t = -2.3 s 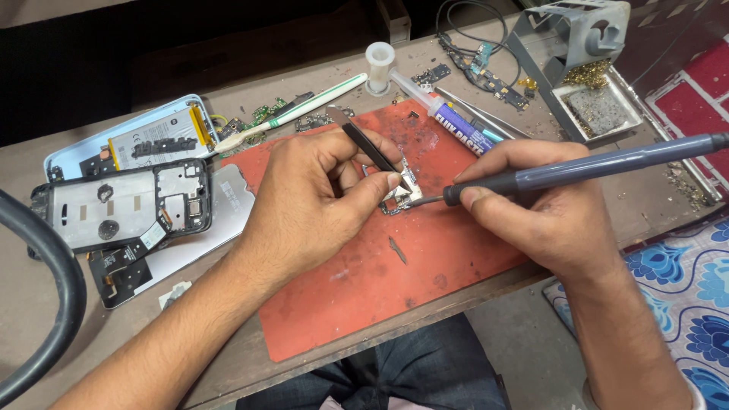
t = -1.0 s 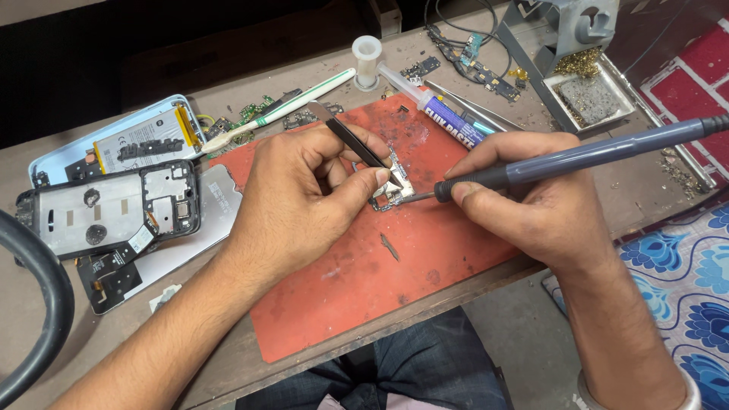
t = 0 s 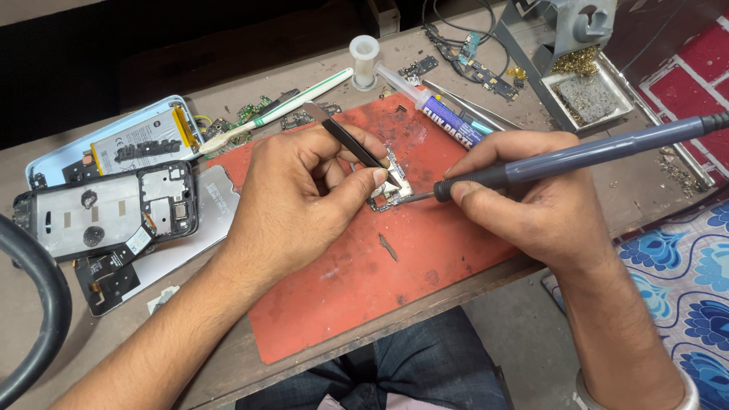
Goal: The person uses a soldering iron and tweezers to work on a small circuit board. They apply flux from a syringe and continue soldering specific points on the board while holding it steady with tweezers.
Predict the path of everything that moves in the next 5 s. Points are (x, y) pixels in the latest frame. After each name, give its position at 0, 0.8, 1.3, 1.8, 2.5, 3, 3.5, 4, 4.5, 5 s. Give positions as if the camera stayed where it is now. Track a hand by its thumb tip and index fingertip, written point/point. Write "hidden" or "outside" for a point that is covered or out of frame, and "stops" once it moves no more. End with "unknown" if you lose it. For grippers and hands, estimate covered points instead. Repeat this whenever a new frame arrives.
blue-grey soldering iron: (557, 162) (556, 162) (559, 163) (561, 163) (547, 171) stops
right hand: (462, 191)/(456, 183) (459, 190)/(454, 182) (461, 189)/(455, 180) (462, 190)/(454, 181) (450, 200)/(446, 187) stops

